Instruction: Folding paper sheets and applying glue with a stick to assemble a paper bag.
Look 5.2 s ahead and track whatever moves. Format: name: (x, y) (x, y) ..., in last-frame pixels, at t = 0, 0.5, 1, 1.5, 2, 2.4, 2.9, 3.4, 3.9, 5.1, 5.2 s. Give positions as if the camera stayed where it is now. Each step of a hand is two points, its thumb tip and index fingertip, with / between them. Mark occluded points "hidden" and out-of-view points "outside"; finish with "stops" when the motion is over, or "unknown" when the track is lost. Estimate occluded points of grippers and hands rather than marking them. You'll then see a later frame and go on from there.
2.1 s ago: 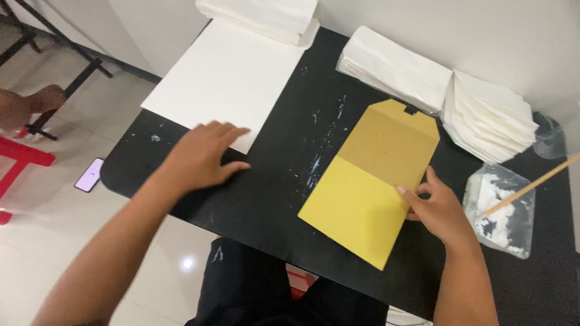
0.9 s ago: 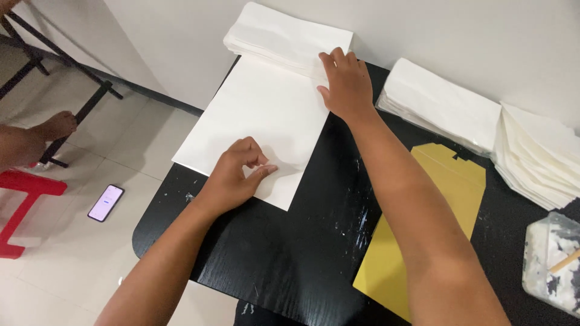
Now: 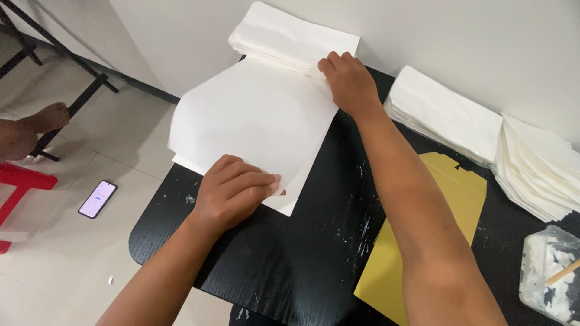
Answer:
yellow cardboard template: (440, 222) (440, 222) (440, 222) (440, 222) (440, 222) (440, 222) (440, 222) (432, 248) (429, 302) (452, 296) (445, 292)
white paper sheet: (254, 122) (294, 187) (396, 234) (457, 217) (490, 224) (487, 227) (515, 223) outside outside (415, 216) (417, 214)
left hand: (280, 182)/(273, 187) (236, 250)/(225, 252) (349, 182)/(323, 187) (391, 115)/(380, 124) (427, 180)/(409, 153) (432, 191)/(414, 171) (457, 185)/(436, 168) (447, 175)/(450, 146) (451, 193)/(451, 194) (441, 191)/(432, 191) (437, 192)/(430, 192)
right hand: (338, 73)/(329, 72) (321, 265)/(303, 145) (515, 241)/(539, 229) (569, 231)/(540, 210) outside (572, 238)/outside outside outside outside (475, 234)/(482, 213) (478, 231)/(481, 209)

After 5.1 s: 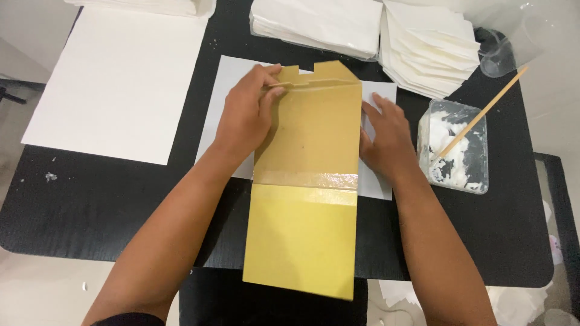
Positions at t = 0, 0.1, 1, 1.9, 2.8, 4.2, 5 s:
left hand: (281, 86)/(275, 89) (285, 89)/(280, 92) (290, 97)/(288, 101) (289, 99)/(286, 100) (295, 109)/(291, 92) (314, 135)/(309, 106) (315, 135)/(309, 106)
right hand: (359, 127)/(362, 105) (359, 123)/(359, 101) (357, 117)/(365, 98) (355, 116)/(365, 97) (357, 116)/(366, 97) (367, 121)/(383, 92) (381, 119)/(401, 80)

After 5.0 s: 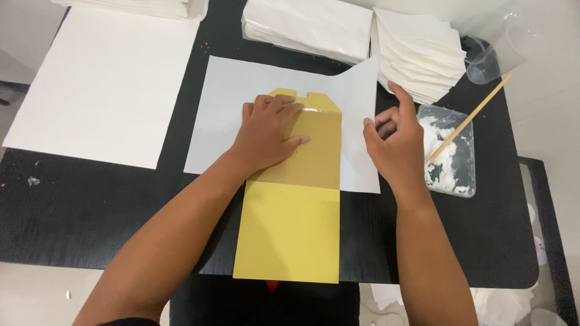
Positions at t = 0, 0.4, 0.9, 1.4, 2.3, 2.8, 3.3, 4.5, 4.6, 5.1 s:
white paper sheet: (284, 125) (276, 126) (265, 121) (267, 121) (271, 124) (272, 123) (274, 123) (280, 125) stops
left hand: (306, 138)/(300, 109) (304, 139)/(300, 109) (298, 138)/(297, 109) (295, 129)/(299, 106) (302, 151)/(298, 112) (322, 167)/(337, 149) (347, 106)/(341, 76) (346, 141)/(342, 111) (335, 163)/(340, 131) (354, 119)/(344, 91)
right hand: (371, 123)/(390, 85) (351, 116)/(361, 76) (311, 122)/(306, 80) (305, 117)/(309, 90) (319, 212)/(331, 178) stops

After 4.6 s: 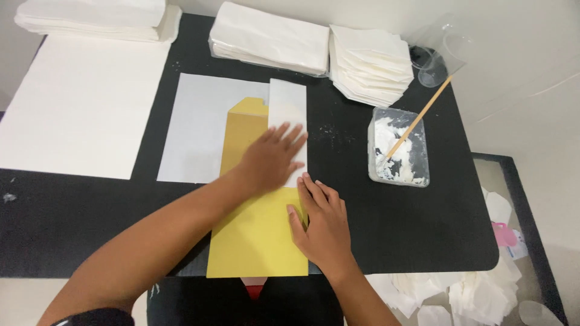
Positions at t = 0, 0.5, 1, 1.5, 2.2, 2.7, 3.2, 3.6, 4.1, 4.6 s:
white paper sheet: (247, 132) (248, 135) (246, 133) (244, 132) (241, 131) (244, 134) (245, 133) (245, 133) (264, 134) (269, 132)
left hand: (303, 165)/(307, 136) (319, 125)/(309, 100) (307, 154)/(307, 128) (300, 162)/(301, 130) (275, 183)/(278, 164) (216, 129)/(181, 103) (214, 120)/(205, 95) (204, 113)/(194, 104) (231, 99)/(238, 109) (270, 121)/(262, 135)
right hand: (288, 209)/(299, 183) (289, 209)/(299, 182) (288, 210)/(296, 180) (288, 211)/(296, 180) (266, 123)/(271, 102) (264, 125)/(273, 102) (266, 126)/(275, 102) (266, 126)/(274, 103) (266, 126)/(274, 102) (272, 128)/(275, 101)

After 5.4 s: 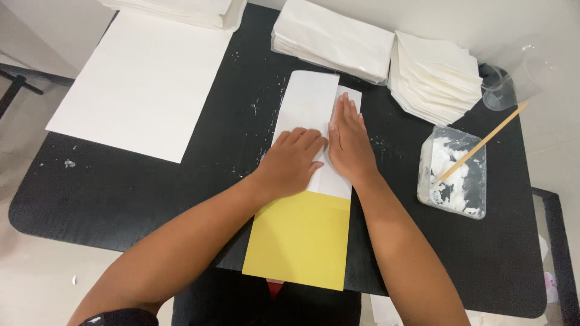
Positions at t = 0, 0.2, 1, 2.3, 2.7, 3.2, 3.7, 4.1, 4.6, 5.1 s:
yellow cardboard template: (302, 204) (302, 204) (302, 204) (302, 204) (302, 204) (302, 204) (305, 210) (327, 220) (338, 230) (346, 220)
white paper sheet: (315, 134) (316, 135) (324, 136) (322, 136) (322, 131) (320, 137) (318, 134) (330, 147) (348, 158) (360, 156)
left hand: (321, 163)/(324, 144) (322, 164)/(326, 138) (320, 166)/(318, 140) (321, 164)/(317, 146) (321, 165)/(314, 150) (297, 146)/(306, 133) (308, 152)/(294, 131) (325, 179)/(333, 157) (350, 195)/(352, 160) (373, 202)/(362, 159)
right hand: (334, 122)/(339, 98) (328, 121)/(330, 99) (270, 115)/(283, 98) (262, 92)/(282, 81) (259, 109)/(279, 97) (320, 126)/(320, 123) (330, 293)/(326, 281) (366, 317)/(369, 308) outside/(361, 314) (378, 229)/(388, 205)

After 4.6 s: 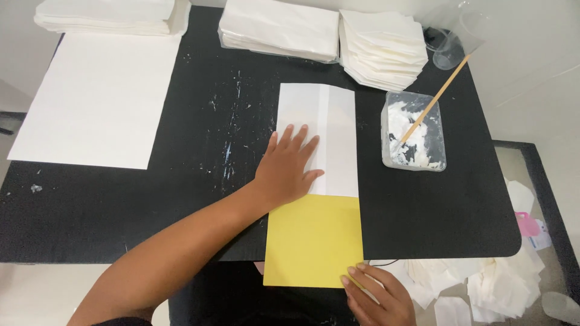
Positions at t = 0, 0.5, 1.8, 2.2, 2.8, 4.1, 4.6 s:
yellow cardboard template: (314, 206) (321, 197) stops
white paper sheet: (317, 139) (325, 134) (304, 132) (305, 137) stops
wooden glue stick: (435, 100) (435, 100) (435, 100) (435, 100) (439, 100) (526, 87) (522, 87)
left hand: (320, 172)/(316, 138) (340, 173)/(325, 135) (285, 149)/(284, 127) (331, 188)/(336, 161) (332, 187)/(339, 159) (334, 184)/(339, 159) (333, 188)/(336, 163)
right hand: (343, 296)/(346, 280) (346, 196)/(351, 171) (340, 193)/(339, 169) (421, 107)/(408, 108) (438, 95)/(438, 89) (497, 90)/(500, 79) (489, 99)/(500, 78)

